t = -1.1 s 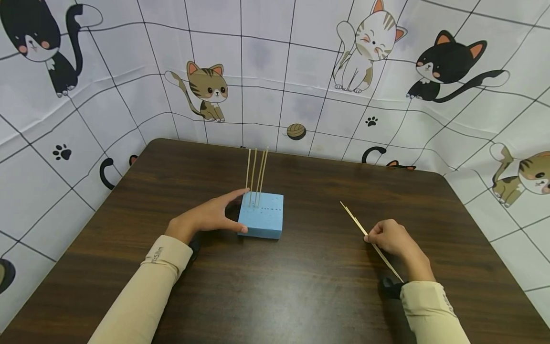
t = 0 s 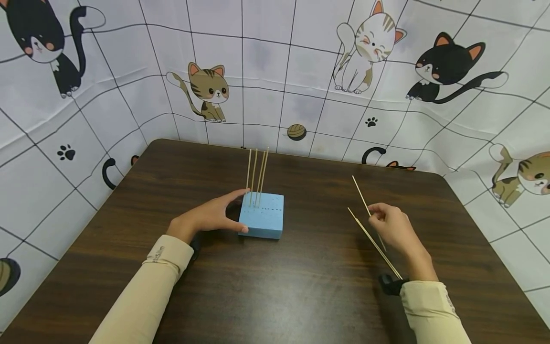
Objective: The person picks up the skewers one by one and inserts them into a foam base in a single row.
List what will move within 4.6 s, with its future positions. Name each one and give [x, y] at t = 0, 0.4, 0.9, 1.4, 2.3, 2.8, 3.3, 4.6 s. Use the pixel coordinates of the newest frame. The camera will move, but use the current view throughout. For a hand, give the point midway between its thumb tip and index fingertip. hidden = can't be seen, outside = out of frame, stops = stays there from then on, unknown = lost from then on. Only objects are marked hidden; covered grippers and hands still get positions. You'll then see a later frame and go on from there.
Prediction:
thin wooden skewer: [370, 213] [357, 198] [332, 185] [302, 179] [273, 172] [273, 172] [273, 173] [271, 177]
right hand: [366, 213] [353, 201] [327, 188] [299, 179] [268, 179] [267, 181] [268, 180] [265, 188]

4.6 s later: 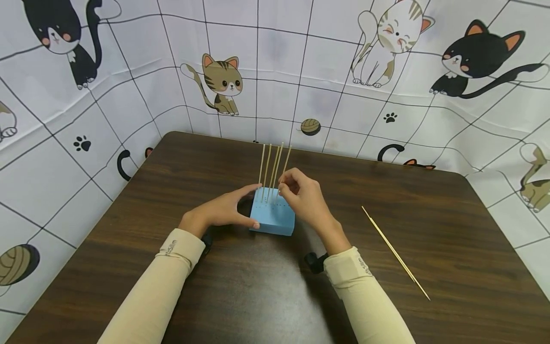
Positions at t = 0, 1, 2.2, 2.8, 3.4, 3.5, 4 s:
thin wooden skewer: [387, 242] hidden [386, 242] [386, 242] [392, 225] [391, 222] [370, 203]
right hand: [278, 185] [349, 203] [378, 240] [381, 241] [384, 218] [382, 213] [363, 196]

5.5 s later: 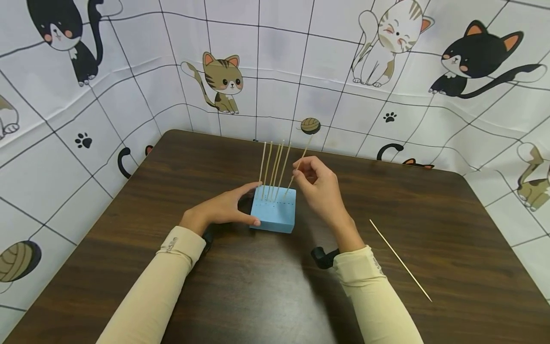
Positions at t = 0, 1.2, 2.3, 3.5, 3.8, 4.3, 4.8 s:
right hand: [291, 169] [286, 171] [283, 179] [355, 201] [375, 220] [387, 248] [387, 252]

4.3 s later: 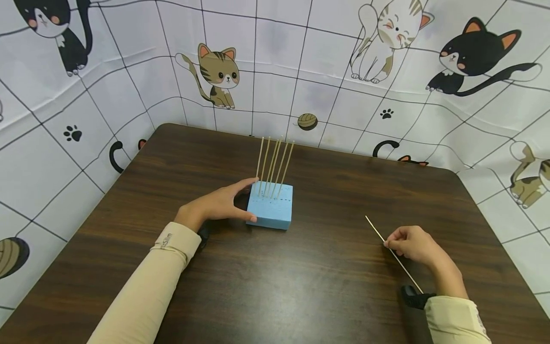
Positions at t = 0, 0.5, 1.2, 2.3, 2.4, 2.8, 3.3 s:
thin wooden skewer: [395, 255] [395, 257] [385, 231] [312, 168] [307, 166] [297, 166] hidden
right hand: [382, 244] [382, 248] [372, 218] [312, 162] [307, 161] [295, 162] unknown

